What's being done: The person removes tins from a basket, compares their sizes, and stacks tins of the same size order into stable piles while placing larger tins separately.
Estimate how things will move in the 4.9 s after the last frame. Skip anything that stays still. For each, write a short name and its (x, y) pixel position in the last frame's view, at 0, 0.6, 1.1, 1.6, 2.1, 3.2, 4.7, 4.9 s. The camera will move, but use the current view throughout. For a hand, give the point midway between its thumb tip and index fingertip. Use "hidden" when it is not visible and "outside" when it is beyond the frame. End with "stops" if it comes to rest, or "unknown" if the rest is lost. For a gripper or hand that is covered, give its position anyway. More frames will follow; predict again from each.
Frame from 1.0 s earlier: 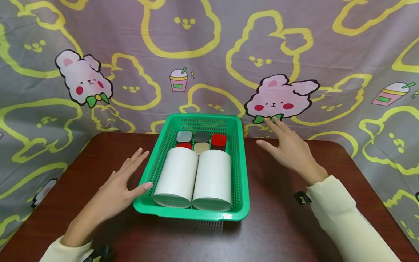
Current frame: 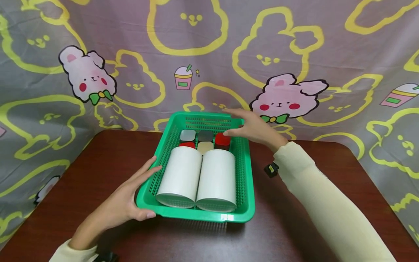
red square tin: (223, 141) (223, 141) (223, 141) (223, 141) (223, 140) (223, 141) (224, 132) (227, 127)
right hand: (223, 122) (217, 126) (215, 131) (214, 138) (214, 136) (215, 140) (222, 134) (225, 128)

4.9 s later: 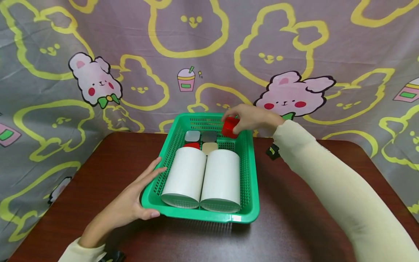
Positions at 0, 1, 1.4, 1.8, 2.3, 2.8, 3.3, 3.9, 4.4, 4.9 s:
red square tin: (230, 127) (255, 119) (266, 120) (270, 127) (271, 137) (269, 141) stops
right hand: (228, 128) (256, 117) (266, 117) (270, 125) (270, 135) (269, 139) stops

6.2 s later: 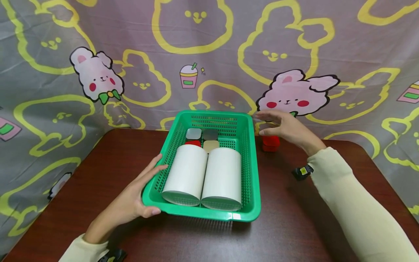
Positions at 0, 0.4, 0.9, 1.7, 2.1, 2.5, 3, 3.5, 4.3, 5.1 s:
right hand: (257, 123) (242, 121) (226, 118) (209, 115) (207, 120) (208, 126) (206, 132) (207, 134) (205, 136) (203, 135)

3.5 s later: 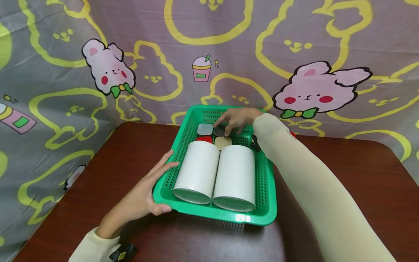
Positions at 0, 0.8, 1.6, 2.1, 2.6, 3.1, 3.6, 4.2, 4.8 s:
dark gray square tin: (221, 131) (220, 132) (219, 131) (219, 129) (220, 125) (221, 121) (228, 119) (243, 112) (263, 110)
right hand: (219, 131) (217, 133) (215, 132) (217, 129) (217, 126) (218, 119) (226, 115) (241, 107) (261, 107)

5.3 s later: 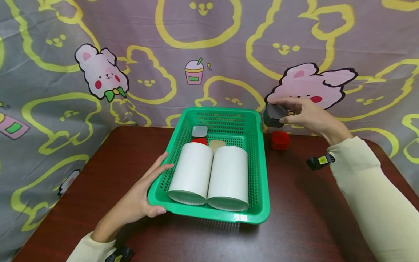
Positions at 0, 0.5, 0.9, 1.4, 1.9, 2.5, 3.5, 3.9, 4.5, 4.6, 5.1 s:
dark gray square tin: (275, 115) (283, 124) (285, 129) (282, 132) (282, 132) (282, 132) (282, 128) stops
right hand: (276, 112) (283, 122) (284, 127) (283, 129) (282, 129) (282, 129) (277, 117) (260, 116) (235, 122) (232, 124) (220, 131)

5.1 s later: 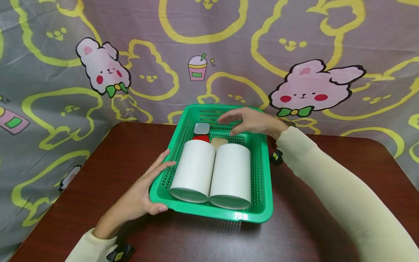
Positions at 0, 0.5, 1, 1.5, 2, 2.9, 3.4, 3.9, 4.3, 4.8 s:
gold square tin: (219, 142) (219, 142) (219, 142) (219, 142) (219, 142) (219, 141) (219, 141) (220, 137) (222, 132) (228, 124)
right hand: (223, 129) (219, 133) (220, 139) (218, 141) (218, 143) (216, 143) (216, 142) (217, 137) (219, 130) (225, 123)

